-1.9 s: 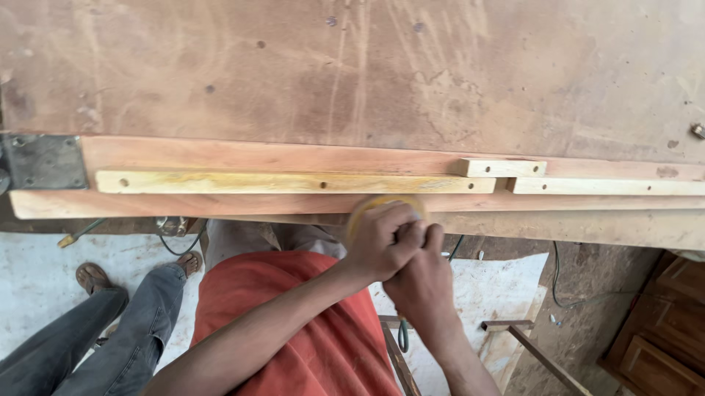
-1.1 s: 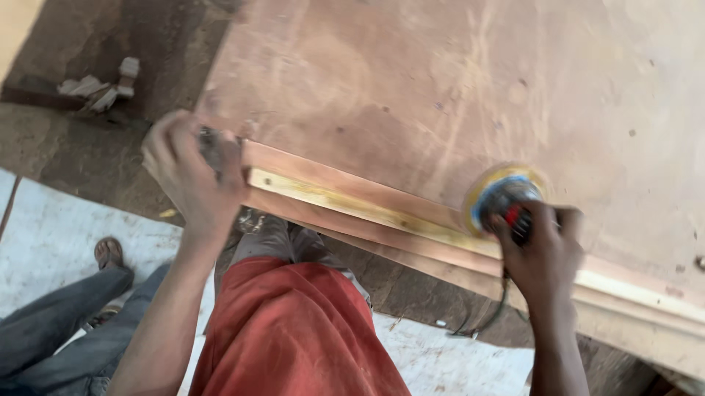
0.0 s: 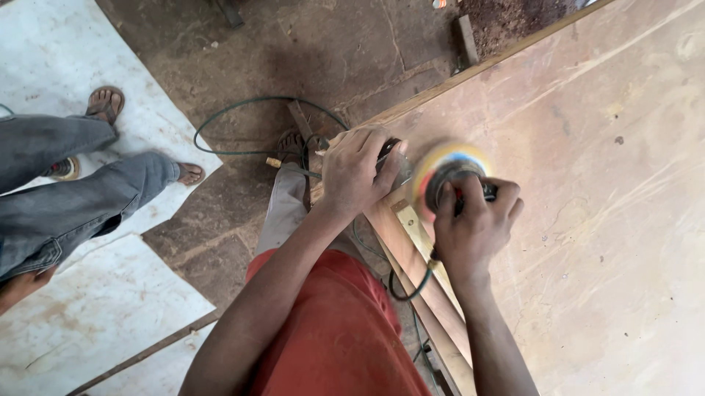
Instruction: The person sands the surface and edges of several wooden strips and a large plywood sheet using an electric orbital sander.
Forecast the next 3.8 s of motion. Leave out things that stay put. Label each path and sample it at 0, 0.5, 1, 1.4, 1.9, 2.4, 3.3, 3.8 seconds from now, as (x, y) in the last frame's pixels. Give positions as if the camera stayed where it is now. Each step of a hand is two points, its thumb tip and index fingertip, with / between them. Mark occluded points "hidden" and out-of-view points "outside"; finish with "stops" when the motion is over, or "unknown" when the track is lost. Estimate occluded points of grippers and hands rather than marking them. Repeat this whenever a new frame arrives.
orbital sander with yellow disc pad: (454, 185) (462, 197) (463, 196) (459, 188) (462, 189) (469, 197) (475, 197) (473, 204)
left hand: (402, 147)/(389, 140) (400, 140)/(383, 142) (403, 134)/(383, 140) (406, 138)/(387, 141) (402, 130)/(383, 135) (399, 118)/(380, 127) (377, 74)/(355, 86) (355, 50)/(347, 59)
right hand: (450, 187)/(459, 182) (459, 199)/(467, 194) (459, 200)/(463, 196) (454, 194)/(459, 188) (455, 195)/(462, 192) (461, 202)/(470, 196) (468, 203)/(475, 200) (466, 209)/(476, 204)

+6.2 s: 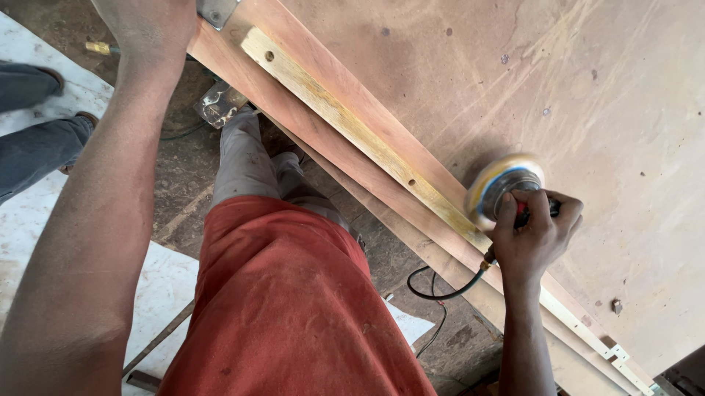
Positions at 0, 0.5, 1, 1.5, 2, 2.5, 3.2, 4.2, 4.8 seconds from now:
orbital sander with yellow disc pad: (509, 194) (501, 190) (487, 183) (473, 175) (474, 178) (464, 166) (455, 148) stops
right hand: (511, 199)/(517, 203) (502, 194)/(508, 200) (488, 189)/(493, 193) (473, 181)/(479, 185) (475, 184)/(479, 186) (462, 172)/(467, 172) (455, 157)/(461, 155) stops

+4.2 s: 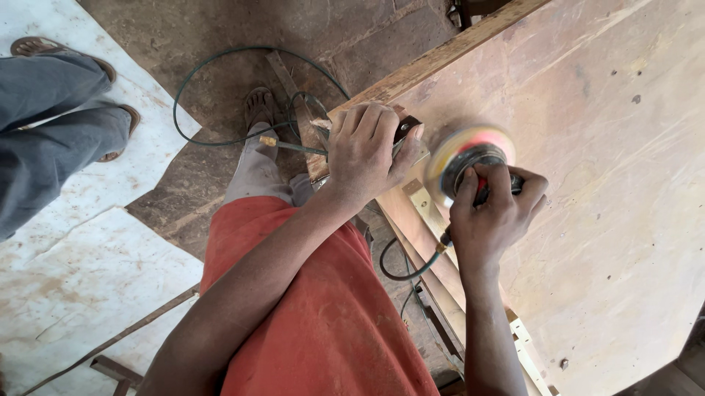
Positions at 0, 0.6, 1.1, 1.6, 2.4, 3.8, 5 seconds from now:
orbital sander with yellow disc pad: (474, 167) (474, 167) (473, 163) (475, 166) (470, 153) (473, 159) (500, 172)
left hand: (419, 129)/(399, 119) (416, 122)/(396, 117) (417, 122)/(395, 116) (418, 118)/(395, 113) (413, 113)/(394, 109) outside outside
right hand: (475, 174)/(481, 174) (476, 175)/(482, 174) (472, 171)/(481, 167) (475, 172)/(483, 172) (470, 157)/(476, 157) (478, 164)/(491, 159) (500, 176)/(510, 176)

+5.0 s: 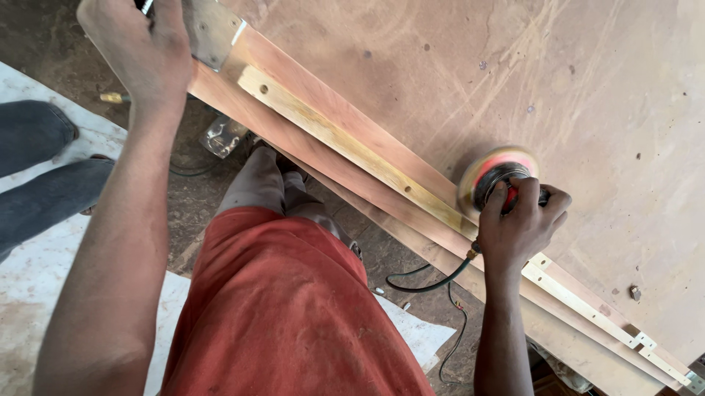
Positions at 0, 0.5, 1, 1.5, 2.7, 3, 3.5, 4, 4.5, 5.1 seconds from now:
orbital sander with yellow disc pad: (500, 184) (449, 166) (454, 166) (460, 167) (434, 128) (441, 137) (451, 141) (475, 151) (479, 151) (506, 219)
left hand: outside/(155, 23) (183, 18)/(180, 20) (279, 51)/(256, 67) (350, 89)/(328, 91) (361, 96)/(340, 94) (330, 62)/(303, 45) outside outside (410, 167)/(390, 130) (396, 193)/(389, 137)
right hand: (501, 187)/(511, 185) (451, 170)/(460, 166) (458, 173)/(464, 167) (463, 174)/(469, 170) (437, 139)/(439, 138) (440, 143)/(445, 140) (447, 145)/(456, 142) (473, 153)/(485, 148) (468, 155)/(496, 144) (509, 219)/(523, 211)

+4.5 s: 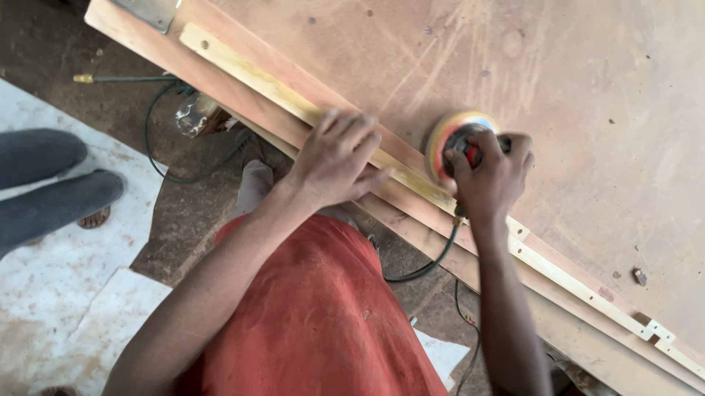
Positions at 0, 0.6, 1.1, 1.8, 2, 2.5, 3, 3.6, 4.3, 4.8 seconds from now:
orbital sander with yellow disc pad: (465, 150) (502, 214) (530, 262) (574, 291) (605, 310) (604, 283) (583, 267) (567, 254) (549, 246) (560, 257)
left hand: (394, 168)/(373, 136) (387, 197)/(374, 144) (396, 207)/(383, 161) (480, 285)/(477, 241) (486, 274)/(480, 236) (475, 250)/(454, 215) (374, 152)/(351, 136) (408, 148)/(381, 130) (419, 149)/(391, 138) (418, 148)/(390, 141)
right hand: (455, 155)/(480, 141) (504, 213)/(518, 204) (529, 262)/(560, 257) (583, 294)/(585, 284) (612, 307)/(609, 288) (604, 270)/(599, 257) (581, 257)/(569, 254) (567, 242)/(559, 240) (546, 234)/(550, 241) (554, 243)/(552, 249)

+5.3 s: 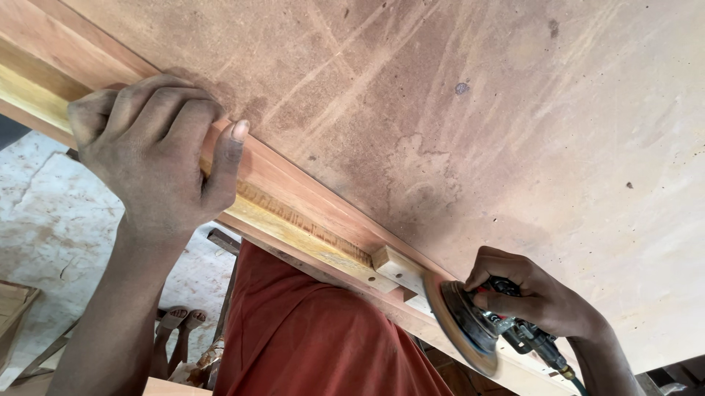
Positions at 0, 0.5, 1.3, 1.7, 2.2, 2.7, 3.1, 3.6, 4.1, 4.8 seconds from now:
orbital sander with yellow disc pad: (476, 317) (461, 310) (453, 301) (477, 315) (469, 316) (477, 326) (405, 295) (477, 300) (453, 311) (469, 305)
left hand: (233, 131)/(213, 116) (213, 119)/(209, 110) (211, 122)/(202, 113) (212, 128)/(205, 114) (220, 127)/(207, 112) (215, 125)/(200, 118) (204, 124)/(190, 112) (202, 114)/(188, 116) (205, 117)/(184, 112) (210, 106)/(187, 106)
right hand: (476, 300)/(475, 302) (466, 292)/(465, 294) (463, 288)/(459, 288) (483, 302)/(478, 299) (478, 301)/(474, 300) (490, 327)/(484, 319) (416, 309)/(416, 309) (495, 302)/(497, 301) (459, 289)/(451, 293) (480, 282)/(464, 273)

